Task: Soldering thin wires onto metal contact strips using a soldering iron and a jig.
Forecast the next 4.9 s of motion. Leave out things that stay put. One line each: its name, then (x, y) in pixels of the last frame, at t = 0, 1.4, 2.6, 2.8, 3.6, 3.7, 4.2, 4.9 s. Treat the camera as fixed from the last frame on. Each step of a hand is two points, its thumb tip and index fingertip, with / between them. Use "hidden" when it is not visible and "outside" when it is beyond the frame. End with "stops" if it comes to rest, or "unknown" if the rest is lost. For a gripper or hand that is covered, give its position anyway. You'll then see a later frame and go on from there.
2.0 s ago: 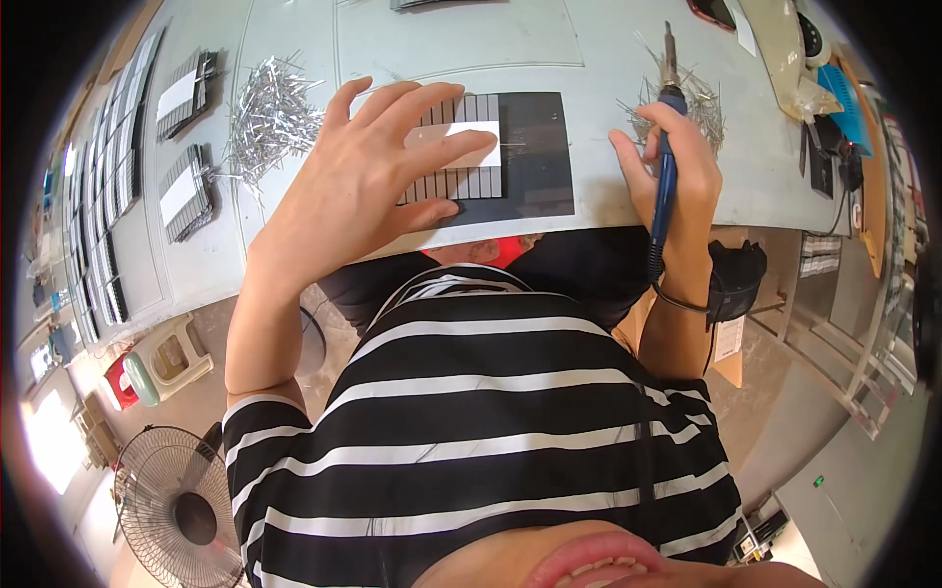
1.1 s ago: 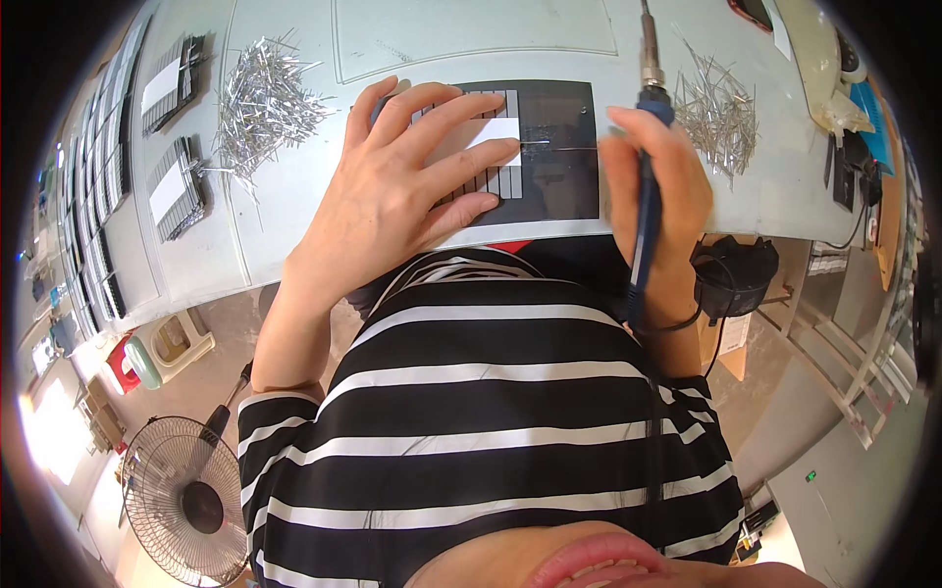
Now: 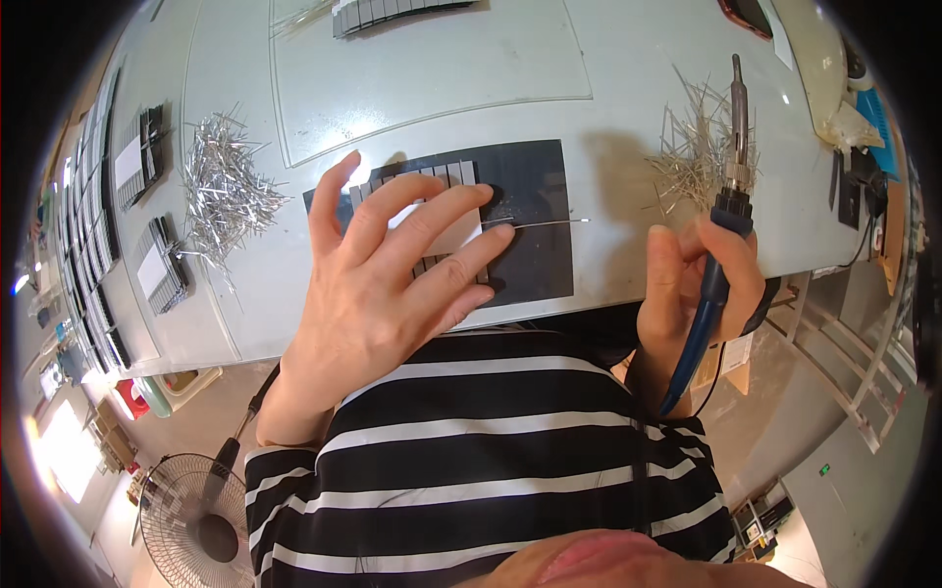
blue-handled soldering iron: (730, 220) (699, 222) (677, 250) (669, 255) (666, 250) (665, 250) (669, 220) (714, 217)
left hand: (473, 291)/(493, 238) (450, 261)/(480, 221) (440, 256)/(509, 214) (440, 257)/(512, 214) (445, 256)/(515, 217) (444, 257)/(514, 218) (448, 258)/(517, 219) (458, 254)/(511, 215)
right hand: (631, 236)/(695, 218) (698, 225)/(730, 211) (694, 241)/(701, 244) (679, 245)/(697, 250) (672, 241)/(693, 244) (674, 239)/(692, 243) (676, 200)/(690, 210) (744, 212)/(750, 204)

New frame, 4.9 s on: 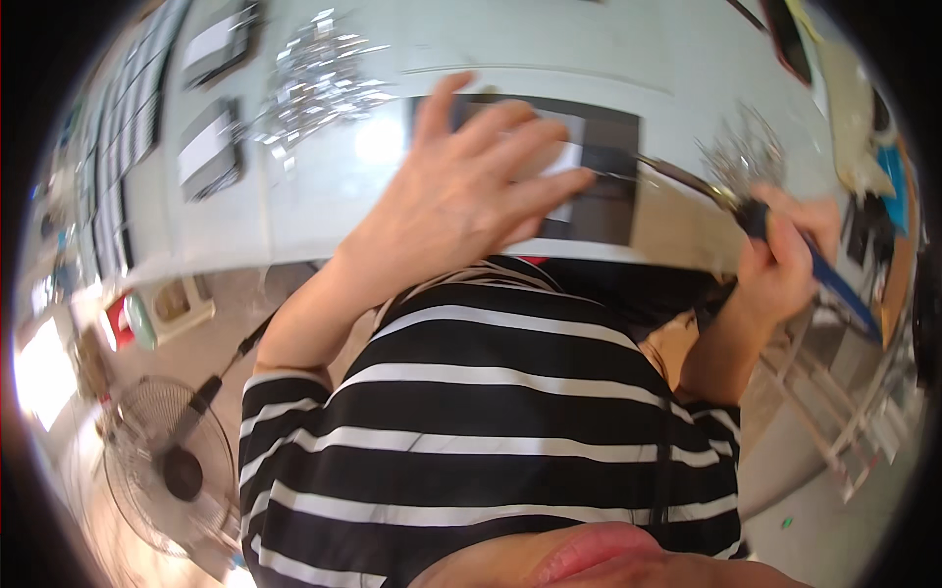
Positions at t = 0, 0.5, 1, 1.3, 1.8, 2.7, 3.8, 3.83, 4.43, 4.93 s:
blue-handled soldering iron: (758, 220) (758, 226) (724, 221) (720, 227) (707, 213) (557, 220) (480, 227) (497, 228) (702, 224) (667, 200)
thin silver wire: hidden hidden (422, 140) (432, 132) (417, 152) (434, 202) (422, 151) (422, 151) (464, 139) (468, 143)
left hand: (534, 201)/(597, 175) (316, 188)/(316, 167) (434, 210)/(420, 162) (438, 179)/(427, 147) (402, 191)/(400, 166) (415, 242)/(426, 203) (407, 219)/(395, 162) (407, 219)/(395, 159) (454, 238)/(439, 139) (455, 251)/(442, 143)
right hand: (783, 221)/(787, 216) (774, 220)/(775, 228) (746, 215)/(755, 219) (739, 220)/(750, 227) (723, 206)/(734, 213) (541, 198)/(568, 213) (468, 280)/(454, 261) (472, 286)/(464, 264) (734, 263)/(745, 198) (688, 180)/(696, 192)

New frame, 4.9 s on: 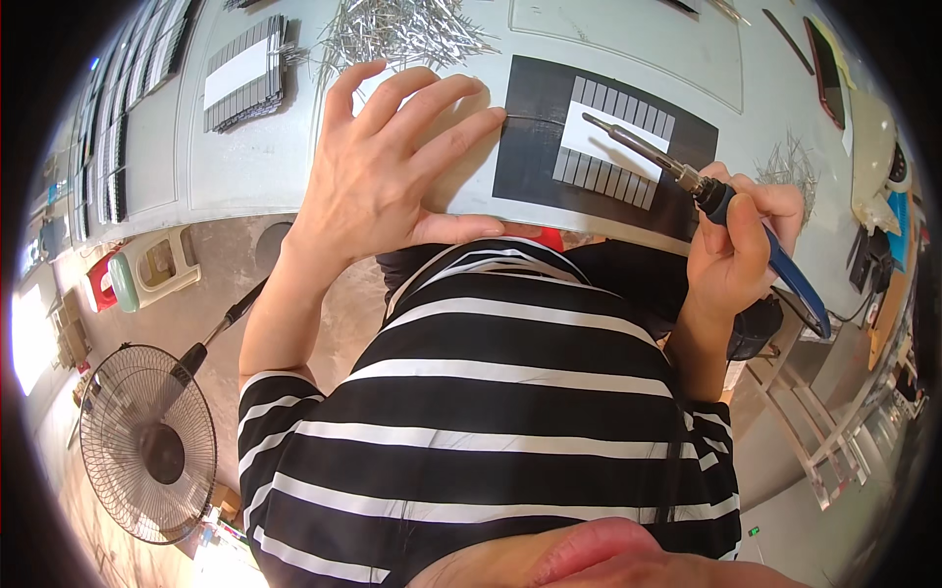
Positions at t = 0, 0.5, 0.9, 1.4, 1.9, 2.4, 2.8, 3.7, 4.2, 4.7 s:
blue-handled soldering iron: (718, 201) (689, 187) (681, 177) (677, 173) (679, 166) (696, 167) (682, 170) (797, 183) (770, 183) (759, 185)
gray striped cell strip with white label: (614, 143) (614, 143) (614, 143) (614, 143) (614, 143) (614, 143) (614, 143) (614, 143) (604, 164) (594, 178)
thin silver wire: (692, 178) (692, 178) (692, 178) (692, 178) (692, 178) (692, 178) (692, 178) (692, 178) (688, 192) (682, 207)
left hand: (499, 228)/(498, 116) (507, 230)/(494, 122) (507, 231)/(497, 124) (505, 228)/(502, 120) (504, 231)/(513, 122) (506, 227)/(510, 113) (508, 221)/(502, 100) (569, 195)/(613, 98) (576, 213)/(634, 119) (544, 215)/(641, 134)
right hand: (740, 186)/(744, 198) (672, 168)/(705, 177) (663, 162)/(681, 169) (661, 160)/(684, 168) (663, 141)/(698, 168) (682, 142)/(723, 173) (662, 143)/(696, 167) (794, 186)/(810, 186) (772, 185)/(783, 184) (763, 190)/(774, 188)

